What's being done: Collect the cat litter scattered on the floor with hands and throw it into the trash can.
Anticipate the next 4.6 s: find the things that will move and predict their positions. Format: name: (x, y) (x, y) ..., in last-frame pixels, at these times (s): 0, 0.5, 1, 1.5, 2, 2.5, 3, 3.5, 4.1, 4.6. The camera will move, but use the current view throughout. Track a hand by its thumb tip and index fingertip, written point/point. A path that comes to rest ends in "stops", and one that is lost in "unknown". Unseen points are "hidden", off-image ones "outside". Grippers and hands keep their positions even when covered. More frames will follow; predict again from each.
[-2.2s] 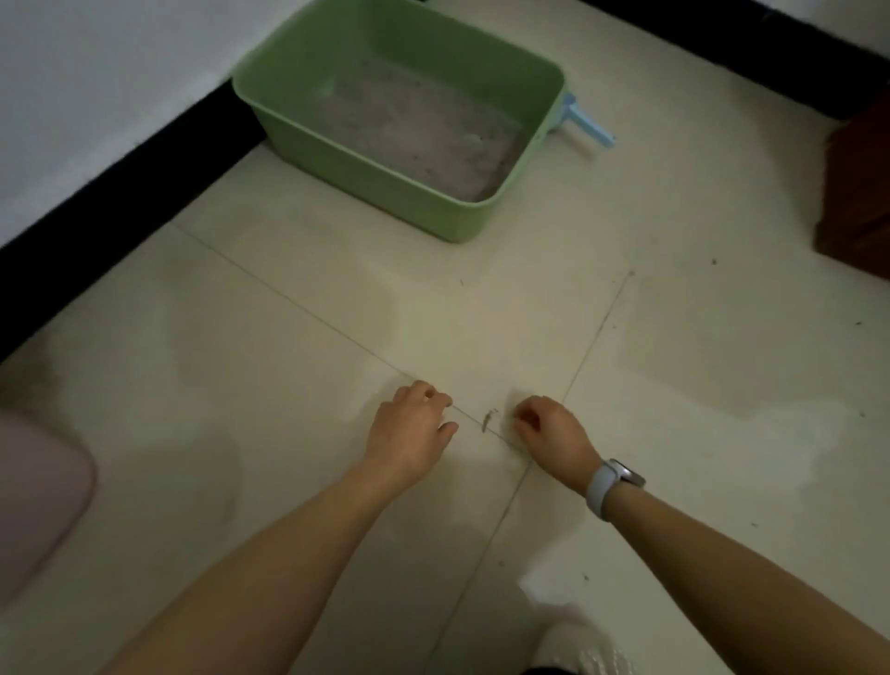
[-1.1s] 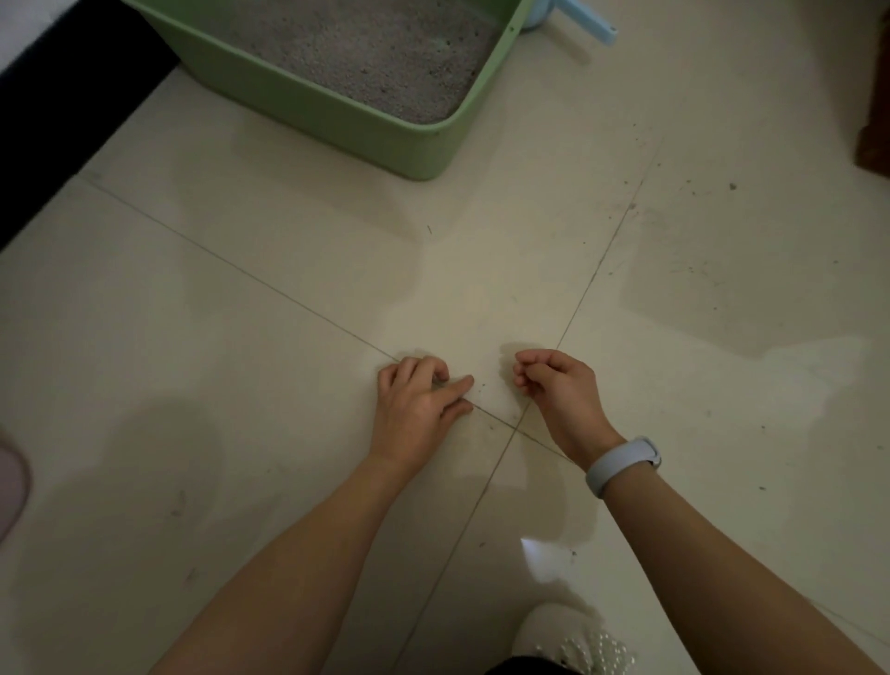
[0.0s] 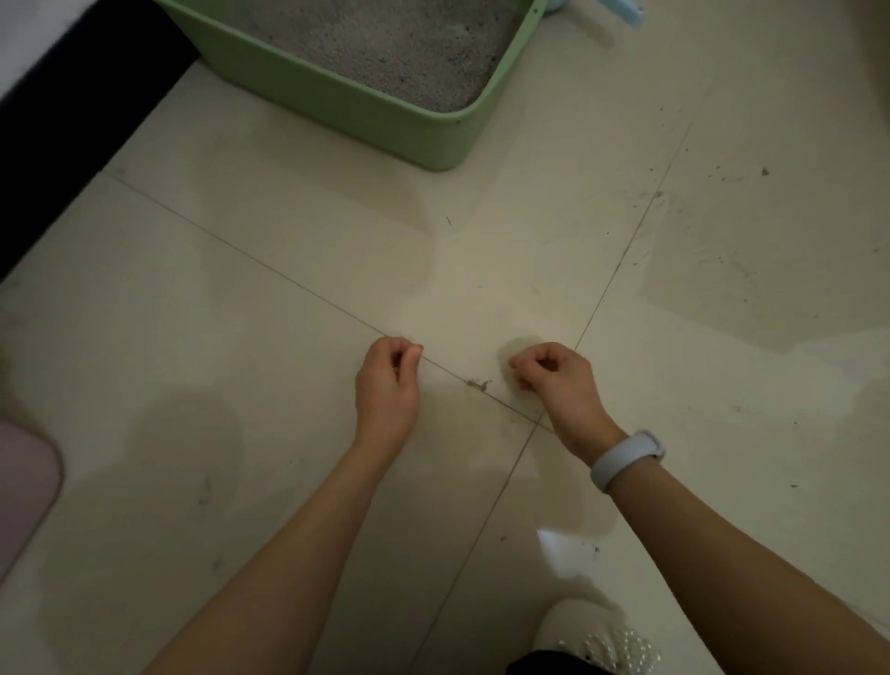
left hand: (412, 347)/(415, 351) (413, 373)/(429, 366) (400, 380)/(409, 392) (391, 398)/(397, 402) (437, 387)/(433, 387) (355, 308)/(352, 312) unknown
right hand: (520, 356)/(516, 363) (512, 365)/(498, 367) (500, 369)/(494, 373) (478, 369)/(476, 374) (492, 372)/(478, 371) (454, 317)/(428, 318) unknown

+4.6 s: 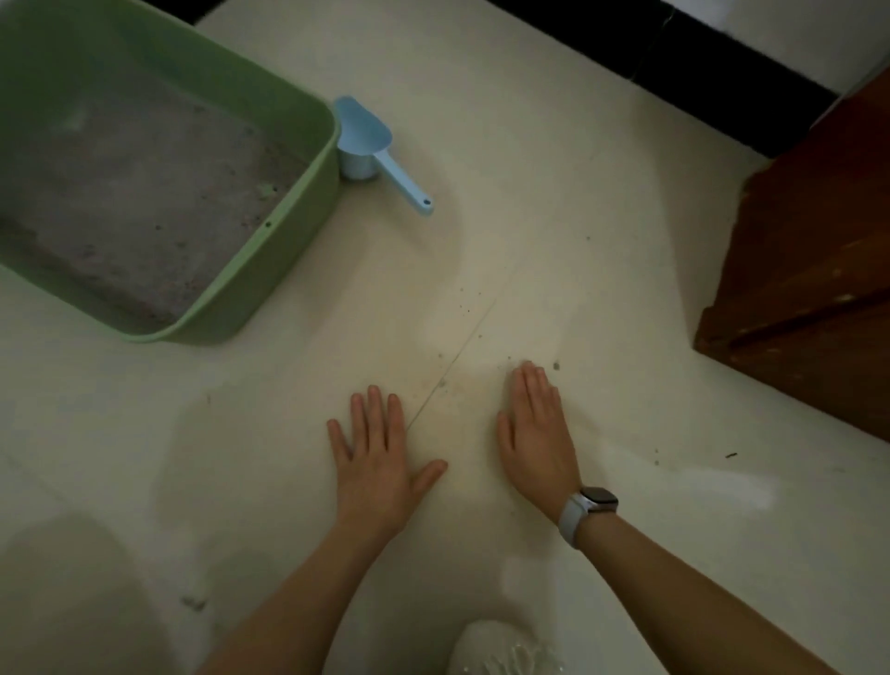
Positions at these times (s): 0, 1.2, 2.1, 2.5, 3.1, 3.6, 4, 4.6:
left hand: (444, 455)/(390, 420) (423, 333)/(403, 282) (422, 335)/(404, 283) (419, 336)/(406, 288) (453, 331)/(453, 321) (444, 291)/(443, 302) (410, 299)/(421, 290) (442, 373)/(440, 356)
right hand: (505, 412)/(517, 362) (489, 321)/(480, 302) (460, 326)/(467, 338) (467, 321)/(472, 336) (517, 309)/(510, 306) (547, 301)/(540, 309) (470, 300)/(475, 305) (480, 317)/(480, 327)

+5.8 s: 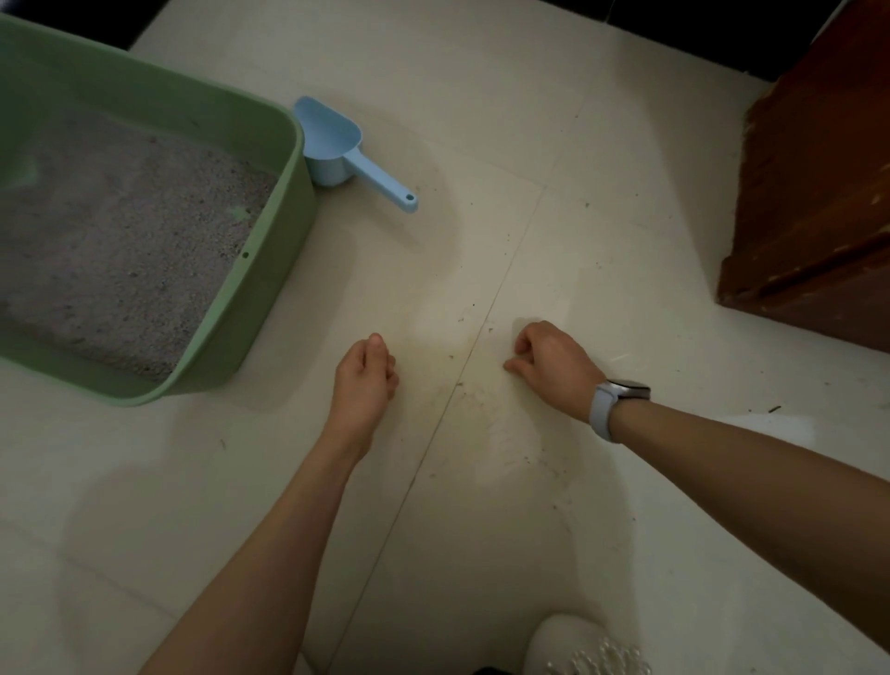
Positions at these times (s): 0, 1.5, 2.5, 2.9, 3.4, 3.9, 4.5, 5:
left hand: (375, 333)/(385, 362) (433, 400)/(428, 399) (415, 355)/(424, 358) (402, 361)/(418, 368) (450, 366)/(450, 339) (463, 399)/(458, 384) (462, 383)/(457, 385) (476, 392)/(483, 409)
right hand: (506, 353)/(518, 348) (548, 341)/(536, 344) (523, 346)/(525, 354) (524, 331)/(512, 337) (505, 368)/(495, 367) (530, 381)/(518, 381) (540, 441)/(541, 441) (543, 437)/(544, 438)

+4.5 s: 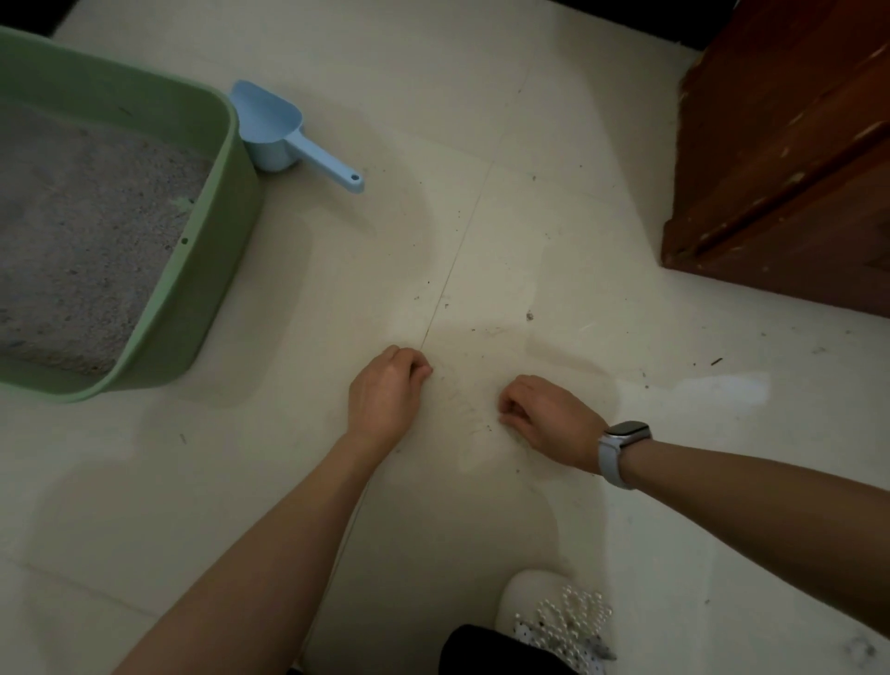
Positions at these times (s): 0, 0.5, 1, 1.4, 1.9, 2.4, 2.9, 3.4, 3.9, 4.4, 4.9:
light blue plastic litter scoop: (280, 131) (280, 131) (280, 131) (280, 131) (280, 131) (280, 131) (280, 131) (240, 101) (199, 78) stops
left hand: (422, 359)/(418, 361) (434, 364)/(441, 379) (474, 423)/(472, 421) (490, 418)/(486, 411) (492, 394)/(484, 397) (502, 98)/(520, 103) (321, 76)/(317, 77) (348, 127)/(352, 154) (336, 121)/(339, 150) (370, 198)/(355, 179) (374, 202)/(359, 178)
right hand: (501, 409)/(503, 409) (502, 403)/(501, 403) (511, 467)/(512, 453) (518, 462)/(517, 461) (588, 381)/(568, 383) (582, 185)/(576, 182) (496, 102)/(485, 104) (458, 168)/(451, 181) (470, 188)/(461, 169) (467, 214)/(461, 192) (457, 222)/(460, 231)

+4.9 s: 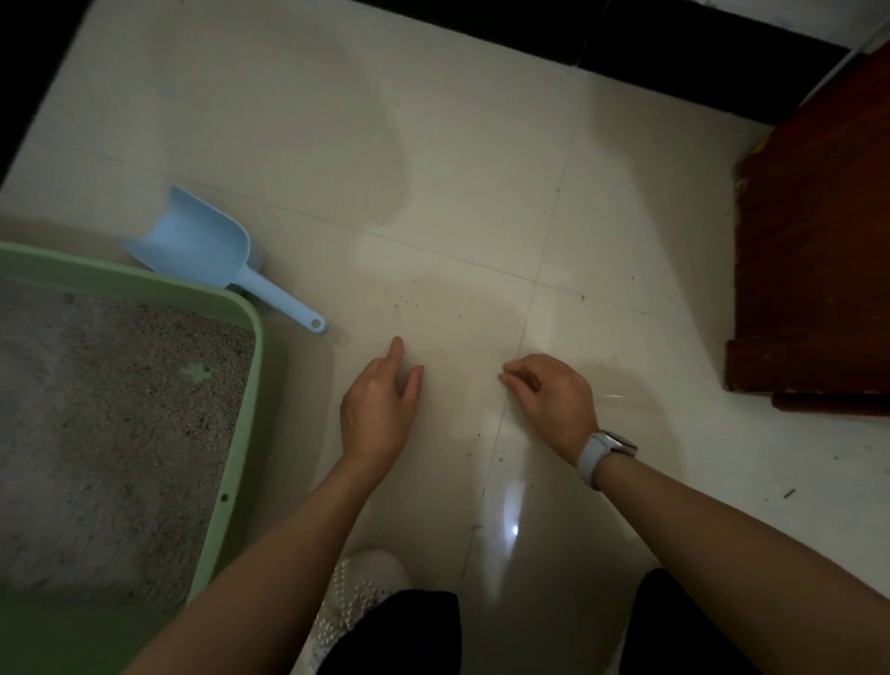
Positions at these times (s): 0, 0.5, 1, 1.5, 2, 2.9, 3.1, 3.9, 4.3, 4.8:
left hand: (415, 363)/(394, 329) (409, 360)/(392, 329) (421, 387)/(418, 394) (437, 409)/(432, 414) (401, 357)/(401, 367) (383, 317)/(359, 297) (377, 314)/(367, 305) (394, 300)/(386, 296) (402, 293)/(401, 298) (389, 283)/(396, 287)
right hand: (503, 372)/(504, 373) (509, 361)/(509, 374) (523, 334)/(521, 328) (470, 377)/(466, 380) (463, 368)/(463, 377) (450, 339)/(447, 348) (458, 309)/(453, 305) (429, 296)/(424, 298) (484, 272)/(478, 277) (481, 276)/(466, 261)

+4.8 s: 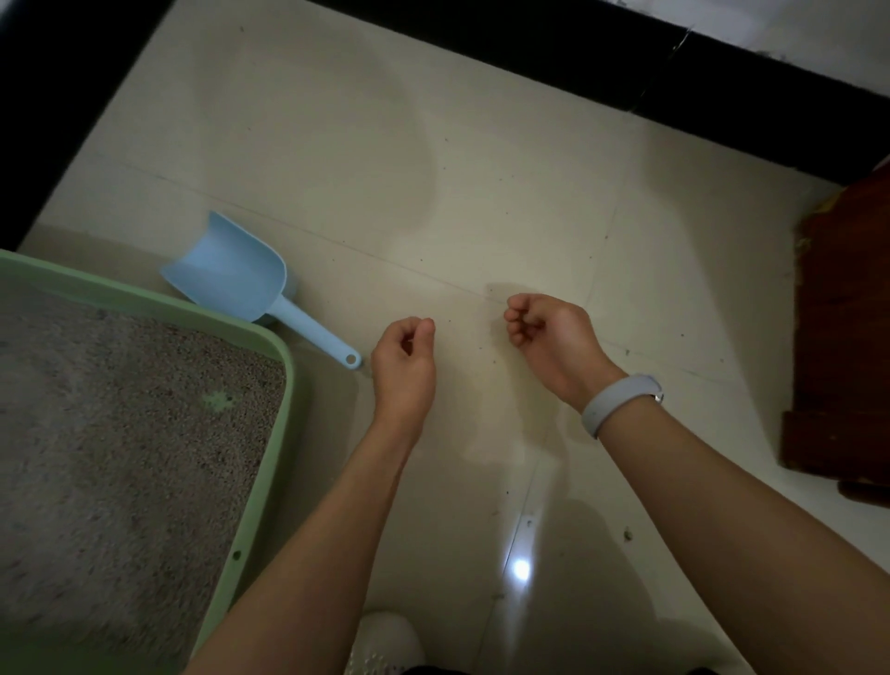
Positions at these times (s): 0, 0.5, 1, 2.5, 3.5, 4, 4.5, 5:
light blue plastic litter scoop: (245, 280) (245, 279) (194, 260) stops
left hand: (425, 323)/(433, 328) (436, 310)/(428, 306) (441, 327)/(444, 342) (319, 237)/(318, 241) (287, 255)/(274, 257) (279, 246)/(284, 259) (317, 231)/(331, 215) (331, 248)/(325, 252)
right hand: (522, 323)/(509, 307) (480, 349)/(487, 343) (503, 353)/(501, 357) (463, 276)/(447, 269) (419, 253)/(420, 255) (424, 244)/(424, 251) (452, 236)/(423, 233) (440, 236)/(419, 235)

